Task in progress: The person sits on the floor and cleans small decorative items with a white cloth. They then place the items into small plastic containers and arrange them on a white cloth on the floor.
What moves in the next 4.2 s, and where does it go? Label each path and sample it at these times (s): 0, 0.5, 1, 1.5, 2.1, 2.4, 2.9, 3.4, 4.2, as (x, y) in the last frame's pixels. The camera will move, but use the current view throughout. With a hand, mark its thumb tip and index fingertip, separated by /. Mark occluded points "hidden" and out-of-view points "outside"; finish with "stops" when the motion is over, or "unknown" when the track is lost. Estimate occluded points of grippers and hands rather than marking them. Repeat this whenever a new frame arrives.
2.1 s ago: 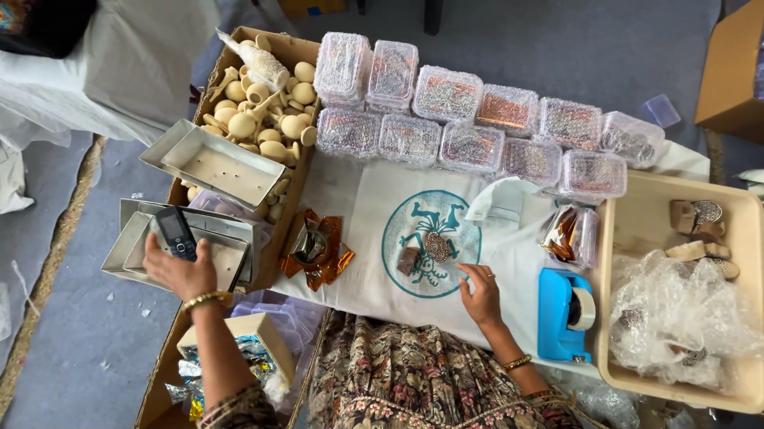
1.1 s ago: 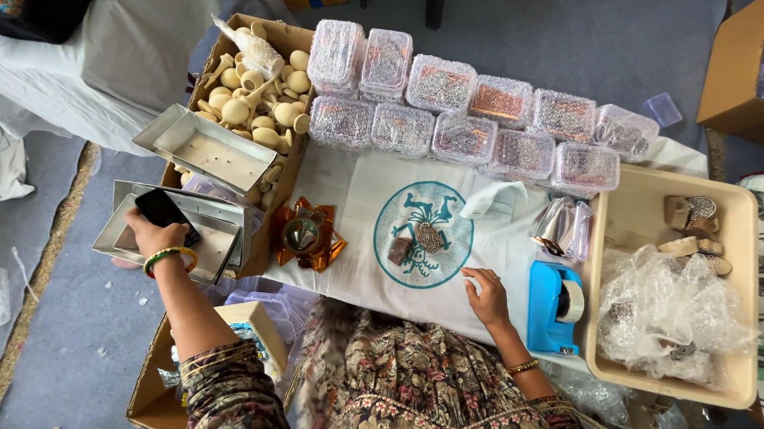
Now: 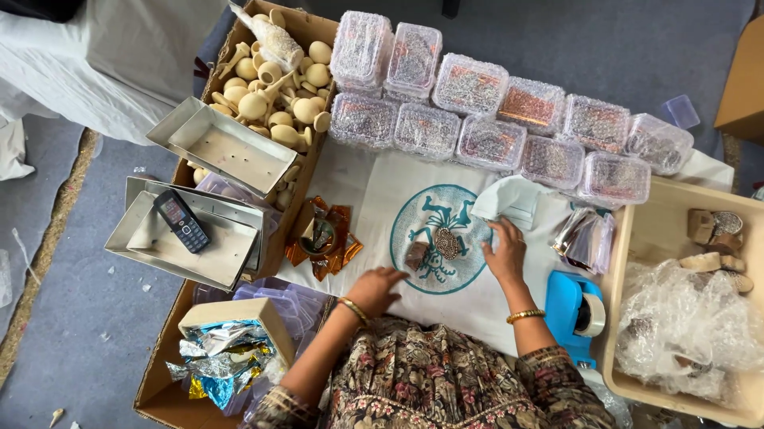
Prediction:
small white wiping cloth: (506, 200) (506, 200) (506, 200) (506, 200) (491, 202) (439, 248) (504, 264) (469, 240) (473, 238)
dark carved wooden stamp block: (417, 255) (418, 253) (416, 252) (419, 249) (425, 244) (427, 247) (433, 251) stops
round carved wooden stamp block: (446, 243) (446, 243) (444, 250) (461, 248) (461, 248) (460, 250) (459, 252) (466, 260) (460, 241)
left hand: (400, 298)/(409, 275) (421, 280)/(428, 265) (415, 262)/(413, 245) (413, 259)/(404, 244) (417, 255)/(417, 245) (428, 257)/(429, 241) (454, 261)/(444, 235) (473, 265)/(467, 252) (464, 242)/(460, 225)
right hand: (483, 245)/(491, 223) (479, 238)/(478, 231) (437, 262)/(438, 230) (457, 243)/(474, 218) (464, 225)/(475, 207) (433, 272)/(441, 250) (498, 267)/(510, 250) (478, 244)/(472, 237) (476, 258)/(479, 235)

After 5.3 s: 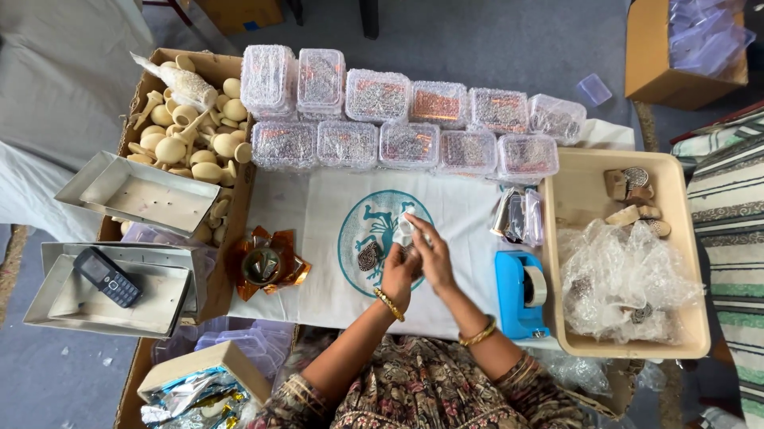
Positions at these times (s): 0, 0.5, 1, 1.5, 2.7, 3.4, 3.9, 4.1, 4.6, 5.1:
small white wiping cloth: (405, 230) (405, 234) (407, 225) (418, 223) (406, 265) (417, 225) (413, 226) (410, 226) (420, 212) (406, 219)
round carved wooden stamp block: (405, 253) (404, 254) (409, 254) (411, 249) (387, 235) (409, 250) (394, 234) (397, 242) (400, 235) (383, 221)
left hand: (416, 252)/(414, 239) (415, 253)/(408, 241) (412, 247)/(416, 243) (423, 250)/(407, 235) (369, 226)/(377, 220) (404, 241)/(410, 245) (404, 238)/(393, 221) (410, 244)/(399, 229) (401, 241)/(385, 234) (391, 224)/(379, 207)
right hand: (414, 231)/(406, 216) (412, 232)/(401, 221) (418, 230)/(408, 215) (438, 230)/(423, 215) (412, 257)/(405, 238) (422, 234)/(417, 214) (421, 240)/(419, 217) (419, 235)/(409, 220) (432, 226)/(428, 214) (409, 246)/(412, 223)

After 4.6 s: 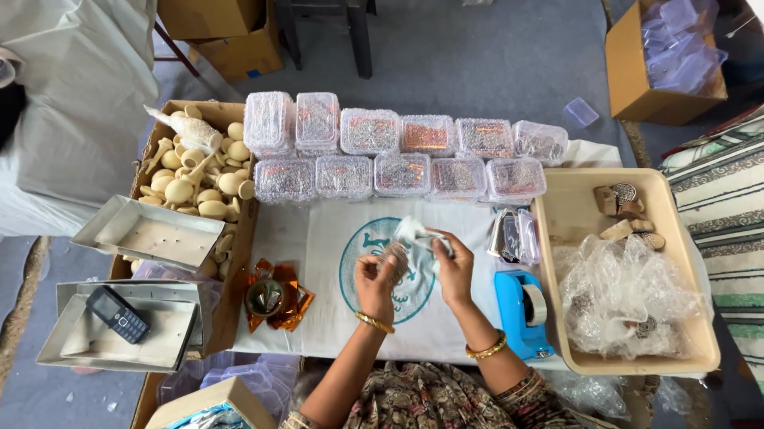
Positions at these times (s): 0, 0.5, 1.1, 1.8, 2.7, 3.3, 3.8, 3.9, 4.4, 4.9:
small white wiping cloth: (413, 232) (400, 240) (405, 241) (399, 245) (398, 251) (396, 239) (390, 251) (386, 262) (413, 252) (412, 253)
round carved wooden stamp block: (395, 256) (378, 243) (392, 263) (384, 252) (394, 267) (401, 277) (408, 277) (409, 277) (417, 276) (403, 268)
left hand: (397, 262)/(382, 256) (386, 246)/(374, 231) (410, 263)/(401, 252) (399, 267)/(384, 241) (392, 258)/(398, 237) (389, 261)/(400, 248) (384, 266)/(398, 252) (372, 260)/(397, 247) (407, 269)/(412, 260) (391, 263)/(403, 253)
right hand: (426, 245)/(422, 234) (406, 267)/(407, 244) (414, 248)/(408, 231) (407, 261)/(403, 238) (395, 269)/(391, 244) (399, 257)/(396, 231) (394, 259)/(388, 233) (387, 284)/(380, 257) (431, 266)/(422, 247) (420, 260)/(415, 237)

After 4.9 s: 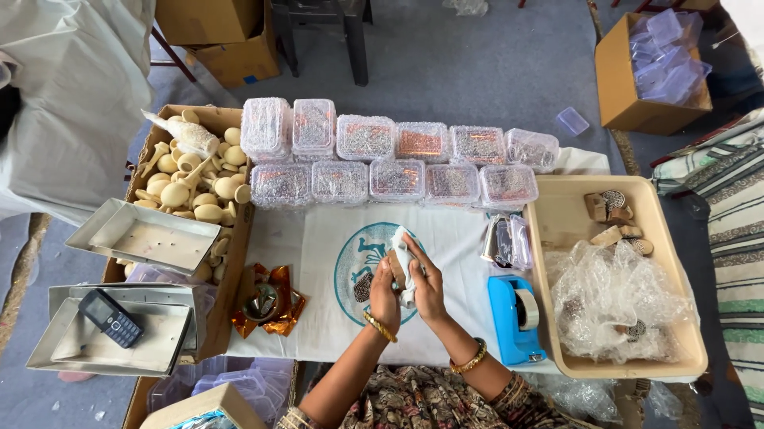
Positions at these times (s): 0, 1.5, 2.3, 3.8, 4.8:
small white wiping cloth: (403, 253) (421, 276) (421, 276) (422, 268) (418, 256)
round carved wooden stamp block: (395, 268) (390, 271) (390, 271) (406, 267) (400, 253)
left hand: (383, 264)/(396, 254) (366, 299)/(364, 285) (372, 301)/(372, 289) (413, 271)/(402, 260) (403, 256)/(394, 242)
right hand: (412, 260)/(407, 237) (438, 131)/(437, 118) (496, 42)/(508, 7) (420, 282)/(419, 266) (420, 265)/(419, 246)

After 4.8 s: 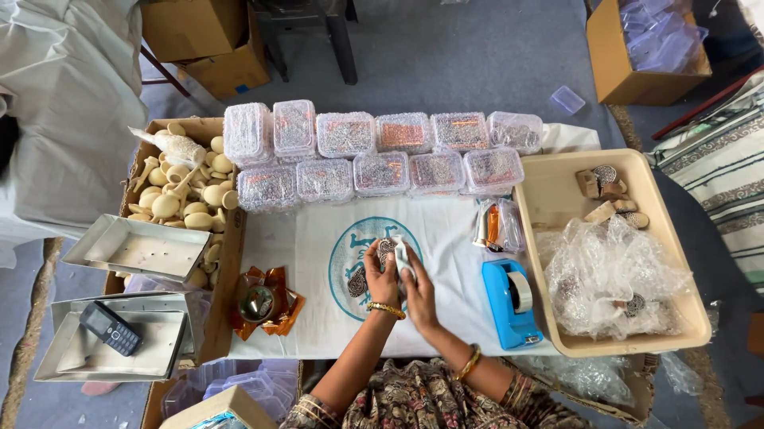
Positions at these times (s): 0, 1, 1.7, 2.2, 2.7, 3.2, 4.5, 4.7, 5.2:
small white wiping cloth: (402, 254) (386, 254) (382, 254) (389, 256) (382, 261) (381, 255) (387, 262) (391, 260) (381, 259)
round carved wooden stamp block: (386, 253) (380, 269) (396, 284) (400, 279) (396, 287) (388, 280) (394, 286) (393, 279) (393, 287)
left hand: (391, 255)/(381, 241) (381, 258)/(382, 252) (392, 272)/(391, 259) (398, 271)/(401, 266) (394, 273)/(398, 268) (389, 275)/(382, 267) (400, 277)/(396, 262) (397, 277)/(379, 257) (392, 279)/(385, 258)
right hand: (407, 263)/(405, 244) (410, 258)/(395, 253) (396, 252)/(383, 244) (405, 245)/(391, 243) (395, 257)/(385, 252) (396, 255)/(389, 241) (399, 256)/(389, 250) (402, 257)/(392, 252) (392, 265)/(384, 250)

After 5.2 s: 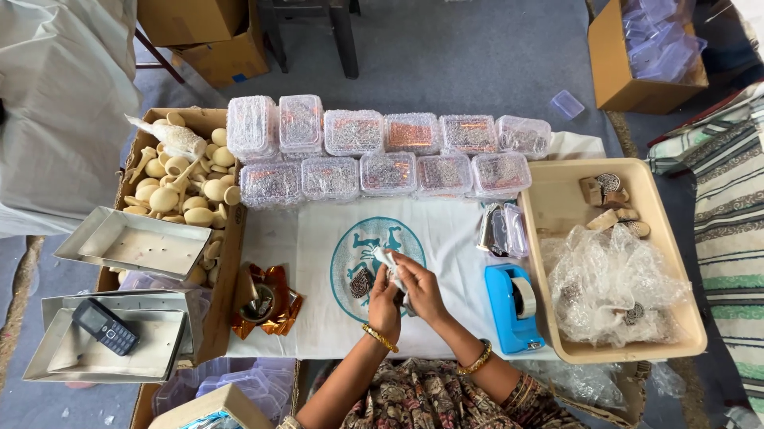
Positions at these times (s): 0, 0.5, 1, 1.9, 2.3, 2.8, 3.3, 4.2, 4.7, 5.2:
small white wiping cloth: (388, 263) (399, 264) (396, 275) (396, 282) (401, 295) (440, 279) (426, 288) (397, 260) (395, 258) (383, 260)
dark carved wooden stamp block: (362, 282) (362, 282) (362, 282) (362, 282) (362, 282) (362, 282) (370, 257) (396, 274) (395, 271) (374, 272)
round carved wooden stamp block: (396, 290) (403, 286) (387, 284) (384, 286) (393, 287) (404, 289) (392, 270) hidden hidden hidden
left hand: (396, 282)/(388, 260) (399, 273)/(407, 270) (395, 278)/(390, 266) (385, 274)/(370, 272) (390, 281)/(399, 280) (412, 284)/(407, 269) (378, 261)/(376, 250) (409, 284)/(413, 276) (411, 278)/(412, 264) (371, 262)/(377, 266)
right hand: (397, 269)/(390, 253) (412, 256)/(398, 252) (408, 268)/(397, 261) (404, 275)/(393, 266) (399, 276)/(390, 267) (450, 266)/(442, 262) (423, 325)/(425, 281) (405, 277)/(394, 252) (406, 251)/(400, 243) (393, 264)/(388, 255)

